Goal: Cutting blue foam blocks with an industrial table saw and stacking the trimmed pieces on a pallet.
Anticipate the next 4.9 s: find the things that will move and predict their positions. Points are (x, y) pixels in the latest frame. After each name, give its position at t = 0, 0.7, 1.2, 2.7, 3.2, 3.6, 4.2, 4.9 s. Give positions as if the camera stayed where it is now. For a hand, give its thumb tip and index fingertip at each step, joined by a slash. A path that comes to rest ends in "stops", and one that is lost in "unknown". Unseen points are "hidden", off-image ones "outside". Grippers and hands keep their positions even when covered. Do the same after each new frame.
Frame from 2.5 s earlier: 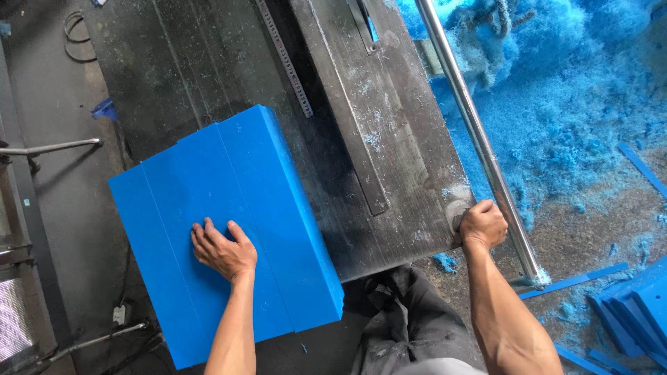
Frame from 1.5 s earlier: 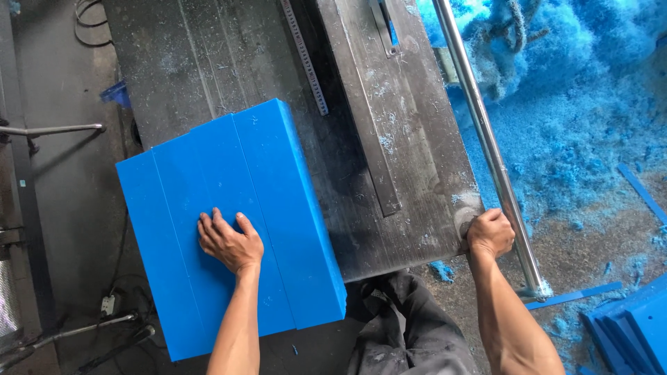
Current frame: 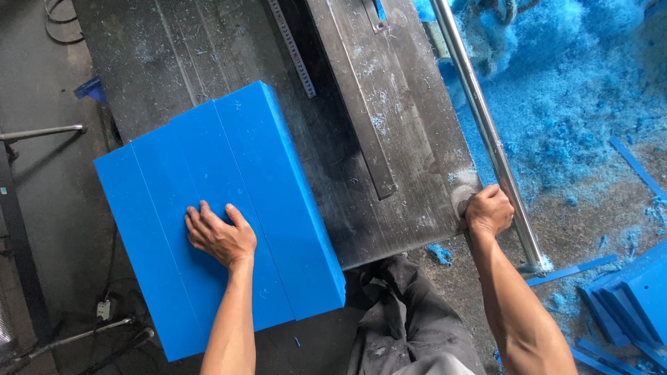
right hand: (496, 184)/(489, 195) (495, 182)/(489, 193) (497, 184)/(489, 194) (500, 185)/(491, 196) (500, 186)/(494, 195) (503, 185)/(493, 194) (508, 183)/(498, 187) (372, 38)/(376, 10)

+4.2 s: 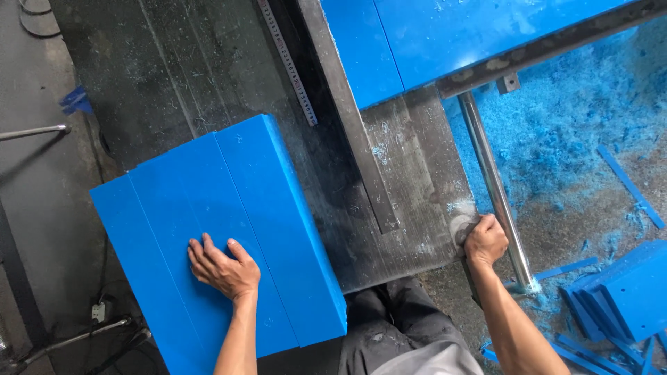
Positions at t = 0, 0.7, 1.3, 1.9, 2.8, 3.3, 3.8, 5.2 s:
long blue foam block: (360, 50) (358, 52) (365, 65) (380, 113) (455, 322) (305, 326) (191, 266) (187, 265)
left hand: (231, 241)/(206, 235) (232, 245)/(207, 240) (231, 247)/(205, 242) (228, 246)/(203, 241) (235, 238)/(207, 237) (185, 269)/(172, 257) (171, 272)/(175, 257) (170, 272)/(184, 257)
right hand: (491, 215)/(483, 216) (367, 88)/(370, 63) (371, 124)/(370, 95) (388, 183)/(388, 154) (447, 371)/(486, 326) outside/(337, 328) (204, 317)/(204, 284) (258, 339)/(255, 314)

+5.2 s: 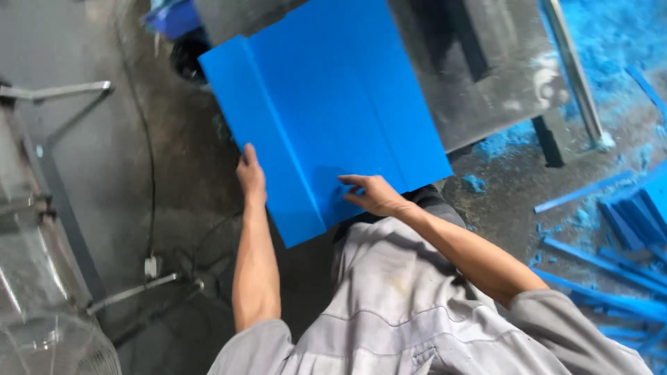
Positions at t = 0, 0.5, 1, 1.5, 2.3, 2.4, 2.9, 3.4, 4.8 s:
long blue foam block: (263, 141) (271, 139) (281, 139) stops
left hand: (248, 146)/(253, 144) (282, 150)/(249, 142) (342, 120)/(313, 119) (346, 111)/(318, 111) (347, 111)/(318, 111) (346, 111)/(318, 111) (348, 110)/(319, 110) (349, 109)/(319, 108) (345, 113)/(317, 112)
right hand: (345, 197)/(339, 176) (535, 149)/(532, 146) (554, 98)/(542, 107) (559, 92)/(549, 103) (560, 92)/(549, 105) (562, 91)/(550, 103) stops

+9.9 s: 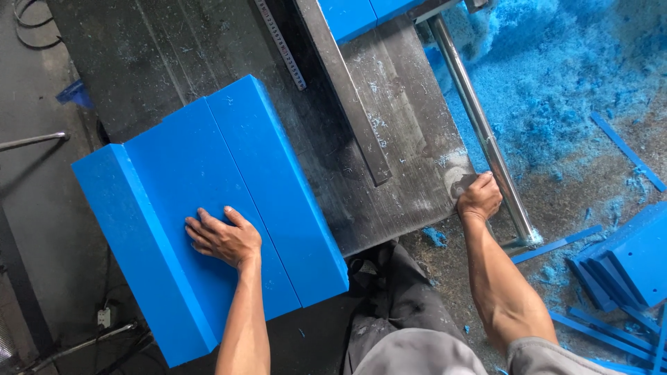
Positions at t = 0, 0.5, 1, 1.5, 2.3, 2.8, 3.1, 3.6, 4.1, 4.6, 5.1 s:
long blue foam block: (141, 254) (141, 254) (141, 254) (141, 254) (141, 254) (141, 254) (141, 254) (141, 254) (141, 254) (154, 253) (162, 251)
long blue foam block: (347, 19) (347, 19) (347, 19) (347, 19) outside (365, 34) (391, 107) (400, 230) (213, 295) (153, 256) (165, 257)
left hand: (229, 209)/(199, 209) (230, 210)/(200, 211) (230, 209)/(201, 210) (231, 209)/(201, 209) (232, 211)/(201, 210) (229, 210)/(200, 208) (227, 209)/(199, 208) (225, 209)/(195, 212) (156, 263)/(137, 263) (162, 259)/(172, 252) (165, 258)/(172, 254)
right hand: (488, 171)/(479, 175) (488, 169)/(481, 174) (490, 169)/(481, 174) (493, 170)/(482, 173) (366, 89)/(363, 62) (383, 145)/(379, 119) (399, 223)/(403, 188) (427, 258)/(464, 204) (300, 289)/(320, 241) (211, 273)/(212, 237) (233, 279)/(217, 252)

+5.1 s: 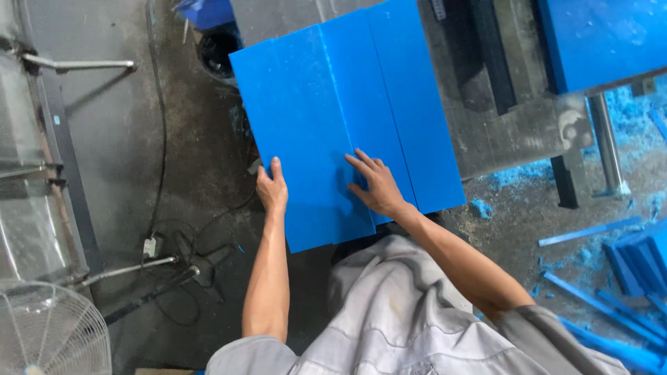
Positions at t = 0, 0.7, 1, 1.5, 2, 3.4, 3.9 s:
long blue foam block: (281, 146) (301, 137) stops
long blue foam block: (324, 132) (346, 127) stops
left hand: (276, 157)/(273, 161) (403, 133)/(390, 113) (414, 107)/(397, 90) (423, 97)/(406, 83) (424, 93)/(409, 79) (493, 124)/(484, 99) (466, 102)/(458, 76)
right hand: (350, 186)/(347, 152) (593, 191)/(593, 187) (607, 137)/(604, 137) (600, 124)/(586, 135) (609, 126)/(595, 136) (613, 121)/(599, 132) (607, 126)/(594, 136)

